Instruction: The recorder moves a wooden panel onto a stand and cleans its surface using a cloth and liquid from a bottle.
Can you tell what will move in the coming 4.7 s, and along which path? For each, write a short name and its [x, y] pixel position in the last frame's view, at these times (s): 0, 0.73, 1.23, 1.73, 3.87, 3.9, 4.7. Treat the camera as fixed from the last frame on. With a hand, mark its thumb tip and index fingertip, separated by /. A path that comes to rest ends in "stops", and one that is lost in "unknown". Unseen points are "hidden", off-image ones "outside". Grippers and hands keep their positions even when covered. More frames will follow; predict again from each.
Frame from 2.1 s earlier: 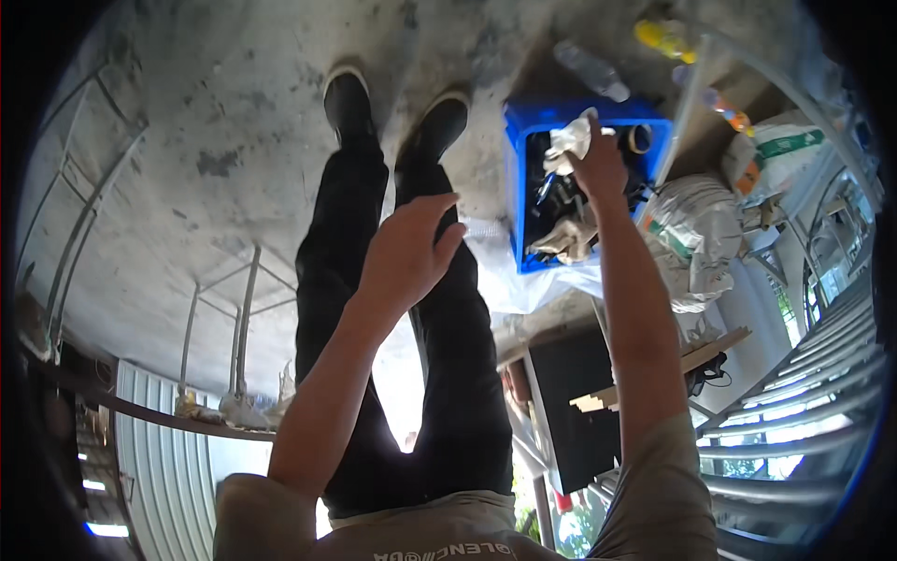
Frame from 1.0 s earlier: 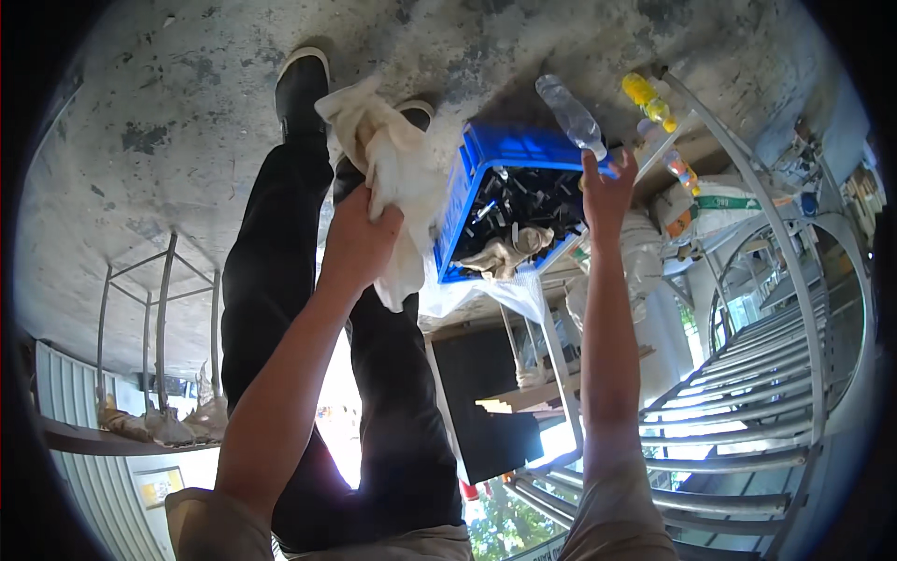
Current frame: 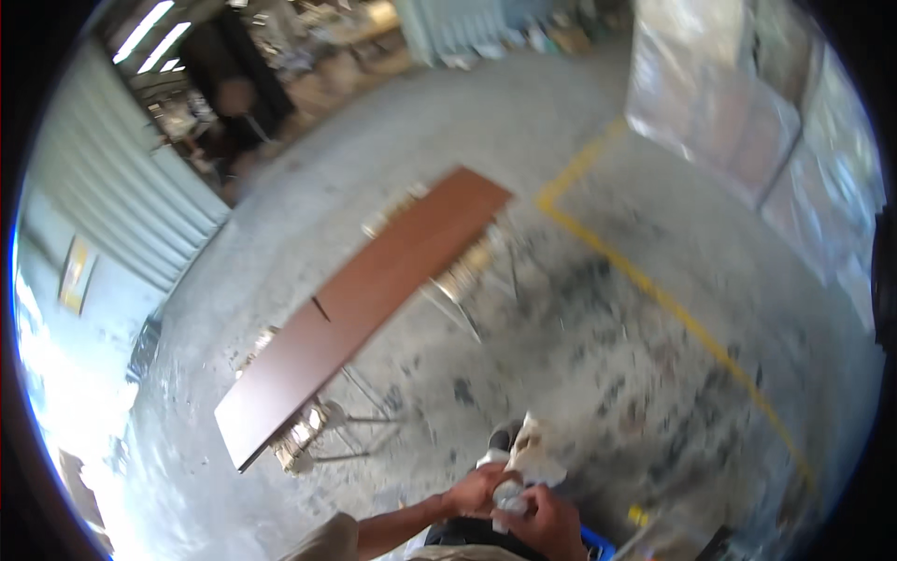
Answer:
white cleaning cloth: [530, 452] [411, 469] [466, 302] [451, 250] [512, 189] [514, 189] [493, 233]
clear plastic bottle with white cap: [510, 501] [344, 477] [351, 382] [393, 303] [380, 249] stops
left hand: [510, 513]/[520, 481] [342, 512]/[350, 470] [348, 379]/[347, 357] [392, 304]/[395, 286] [410, 239]/[397, 237] stops
right hand: [504, 513]/[524, 498] [428, 443]/[426, 443] [484, 292]/[503, 266] [470, 239]/[455, 239] [487, 196]/[498, 191] [484, 203]/[496, 199] [466, 243]/[481, 238]

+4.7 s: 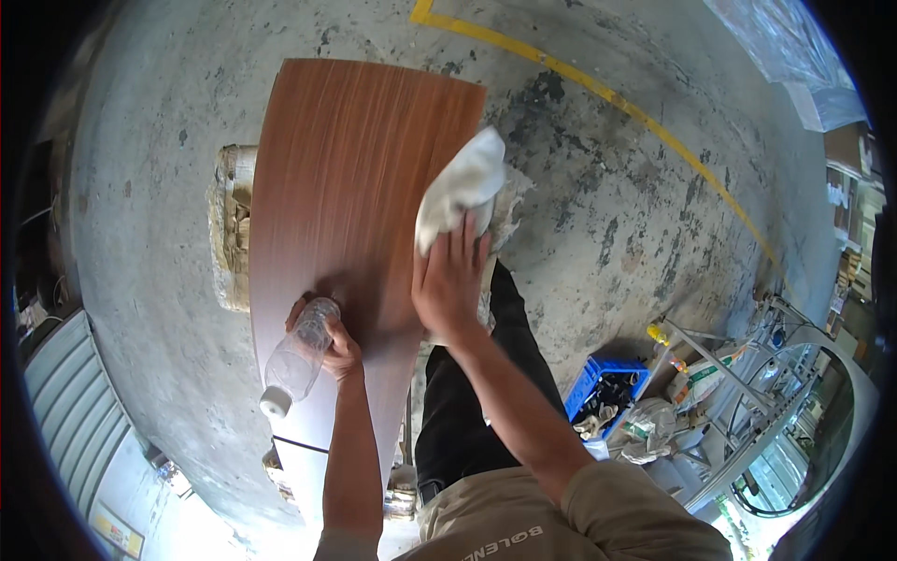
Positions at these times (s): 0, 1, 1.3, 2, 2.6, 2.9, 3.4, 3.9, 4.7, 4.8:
white cleaning cloth: [461, 194] [476, 147] [411, 199] [306, 157] [289, 74] [422, 90] [300, 93] [275, 109] [260, 112] [266, 89]
clear plastic bottle with white cap: [300, 355] [305, 354] [314, 353] [346, 356] [343, 347] [347, 355] [356, 345] [361, 342] [368, 336] [369, 326]
left hand: [331, 313]/[300, 302] [337, 311]/[301, 300] [343, 309]/[306, 300] [358, 307]/[315, 301] [349, 298]/[314, 303] [352, 304]/[316, 309] [357, 298]/[315, 304] [357, 299]/[318, 305] [357, 299]/[320, 305] [350, 299]/[321, 300]
right hand: [424, 245]/[445, 215] [441, 190]/[466, 163] [404, 261]/[410, 230] [330, 194]/[330, 173] [280, 122]/[291, 99] [421, 146]/[420, 96] [302, 143]/[284, 118] [293, 125]/[279, 115] [282, 149]/[274, 145] [288, 118]/[281, 111]

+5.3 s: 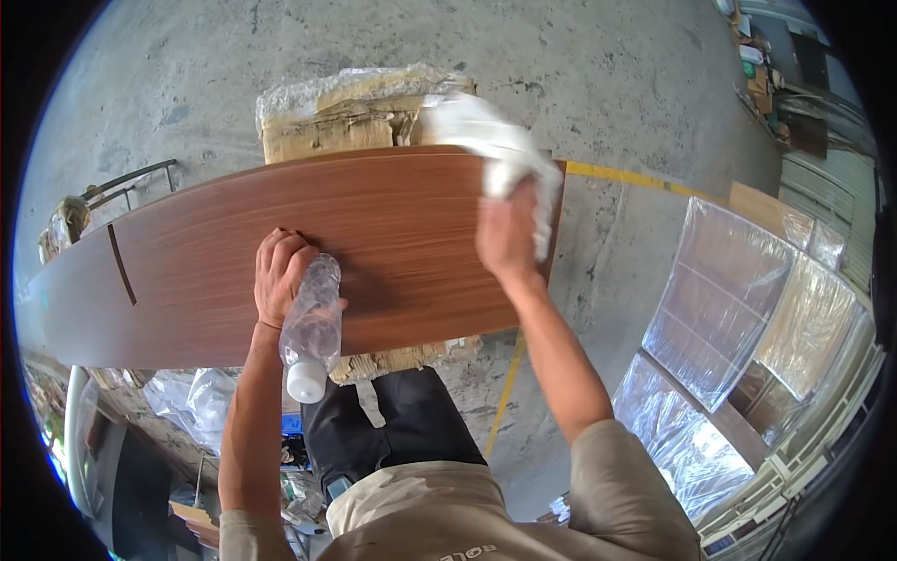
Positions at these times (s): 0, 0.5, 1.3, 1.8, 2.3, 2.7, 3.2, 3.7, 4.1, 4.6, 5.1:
white cleaning cloth: [500, 157] [572, 238] [544, 258] [124, 285] [207, 286] [171, 313] [164, 309] [214, 293] [95, 324] [354, 204] [219, 207]
clear plastic bottle with white cap: [313, 323] [316, 310] [279, 399] [163, 491] [148, 476] [126, 483] [131, 485] [153, 482] [143, 480] [91, 409] [70, 341]
left hand: [357, 297]/[319, 243] [340, 277]/[313, 232] [327, 344]/[299, 300] [209, 464]/[186, 443] [201, 455]/[180, 437] [170, 459]/[150, 439] [179, 460]/[158, 441] [194, 460]/[178, 442] [181, 460]/[174, 446] [132, 371]/[115, 357] [95, 312]/[90, 301]
right hand: [484, 206]/[499, 175] [510, 238]/[531, 228] [489, 238]/[517, 223] [133, 335]/[131, 303] [191, 333]/[203, 322] [192, 373]/[192, 349] [176, 365]/[163, 342] [248, 341]/[230, 333] [120, 360]/[107, 339] [309, 209]/[349, 199] [203, 220]/[213, 182]

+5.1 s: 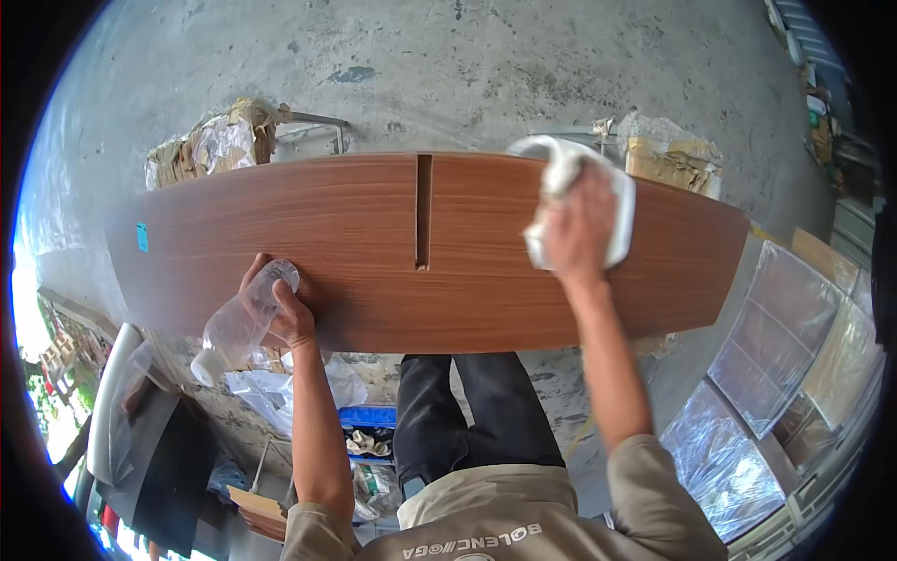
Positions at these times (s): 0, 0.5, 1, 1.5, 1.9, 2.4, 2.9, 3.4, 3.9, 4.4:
white cleaning cloth: [575, 196] [500, 175] [475, 174] [549, 170] [596, 202] [539, 258] [540, 260] [510, 310] [464, 388] [441, 426]
left hand: [280, 279]/[254, 263] [291, 278]/[261, 264] [292, 279]/[261, 262] [299, 286]/[256, 265] [299, 271]/[251, 259] [304, 283]/[245, 267] [516, 317]/[477, 277] [448, 362]/[458, 333] [423, 453]/[431, 449] [458, 550]/[450, 553]
right hand: [546, 202]/[560, 168] [510, 205]/[502, 167] [493, 184]/[483, 157] [531, 202]/[562, 160] [645, 219]/[630, 189] [597, 269]/[598, 263] [585, 271]/[598, 249] [590, 300]/[577, 306] [531, 407]/[547, 329] [450, 408]/[448, 359]

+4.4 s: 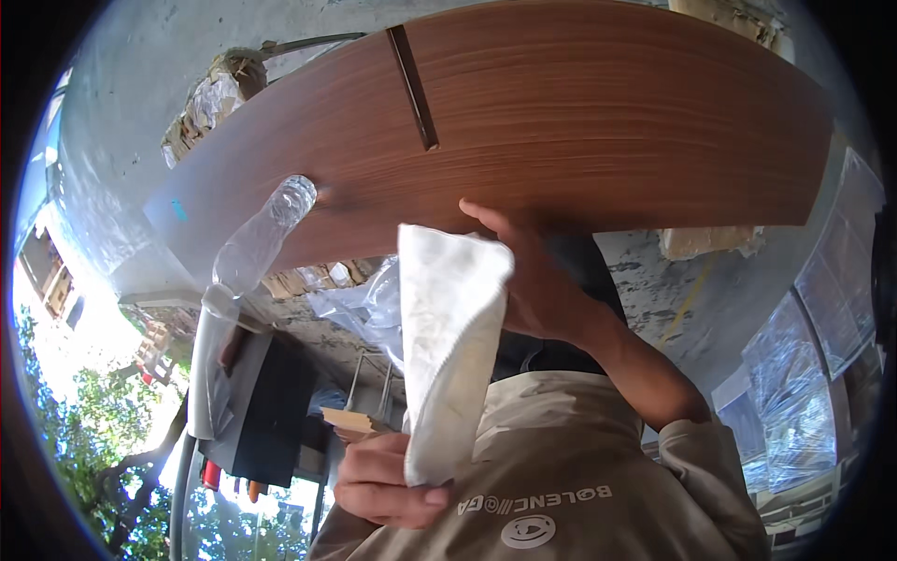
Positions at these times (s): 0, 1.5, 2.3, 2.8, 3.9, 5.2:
white cleaning cloth: [448, 337] [608, 130] [646, 228] [544, 195] [450, 193] [433, 20]
clear plastic bottle with white cap: [259, 241] [259, 241] [259, 241] [259, 241] [426, 287] [265, 245]
left hand: [453, 490]/[431, 496] [531, 103]/[509, 51] [612, 341]/[627, 199] [572, 298]/[576, 239] [445, 322]/[410, 287] [297, 204]/[262, 204]
right hand: [480, 311]/[463, 252] [682, 109]/[701, 65] [664, 274]/[685, 144] [597, 226]/[567, 210] [496, 202]/[464, 181] [401, 72]/[391, 18]

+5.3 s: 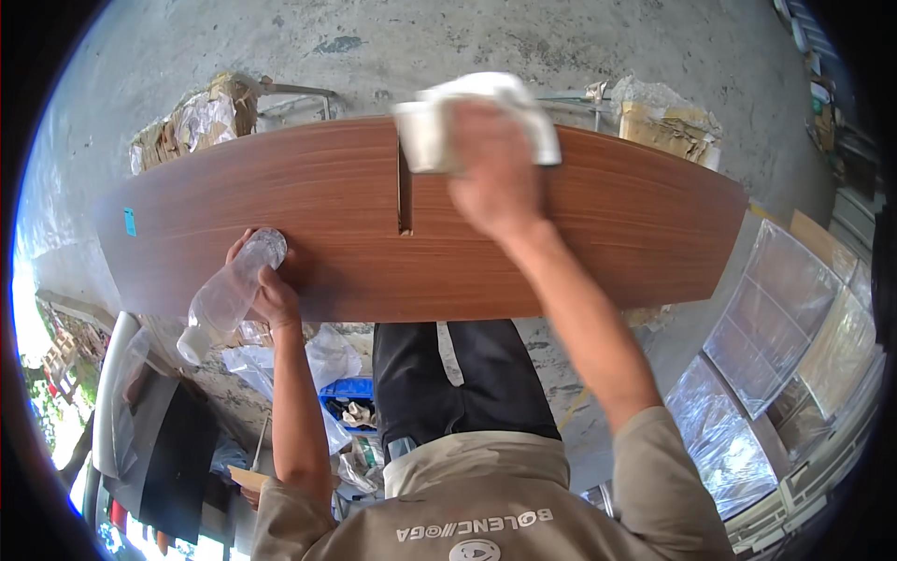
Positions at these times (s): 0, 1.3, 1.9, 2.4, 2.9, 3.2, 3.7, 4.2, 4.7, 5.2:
white cleaning cloth: [476, 123] [516, 144] [445, 137] [573, 152] [602, 166] [592, 171] [566, 171] [546, 168] [586, 181] [566, 174]
clear plastic bottle with white cap: [231, 295] [244, 297] [249, 289] [247, 293] [239, 291] [231, 291] [234, 290] [237, 291] stops
left hand: [269, 258]/[241, 239] [290, 255]/[250, 232] [293, 248]/[255, 227] [290, 252]/[253, 231] [278, 260]/[249, 234] [271, 262]/[242, 234] [278, 257]/[246, 231] [282, 257]/[250, 234] [282, 254]/[251, 233] [291, 248]/[255, 230]
right hand: [459, 161]/[455, 117] [521, 126]/[521, 120] [461, 118]/[462, 110] [589, 154]/[589, 142] [604, 201]/[607, 181] [593, 128]/[595, 104] [545, 132]/[546, 129] [532, 130]/[532, 125] [568, 132]/[567, 130] [547, 130]/[546, 126]

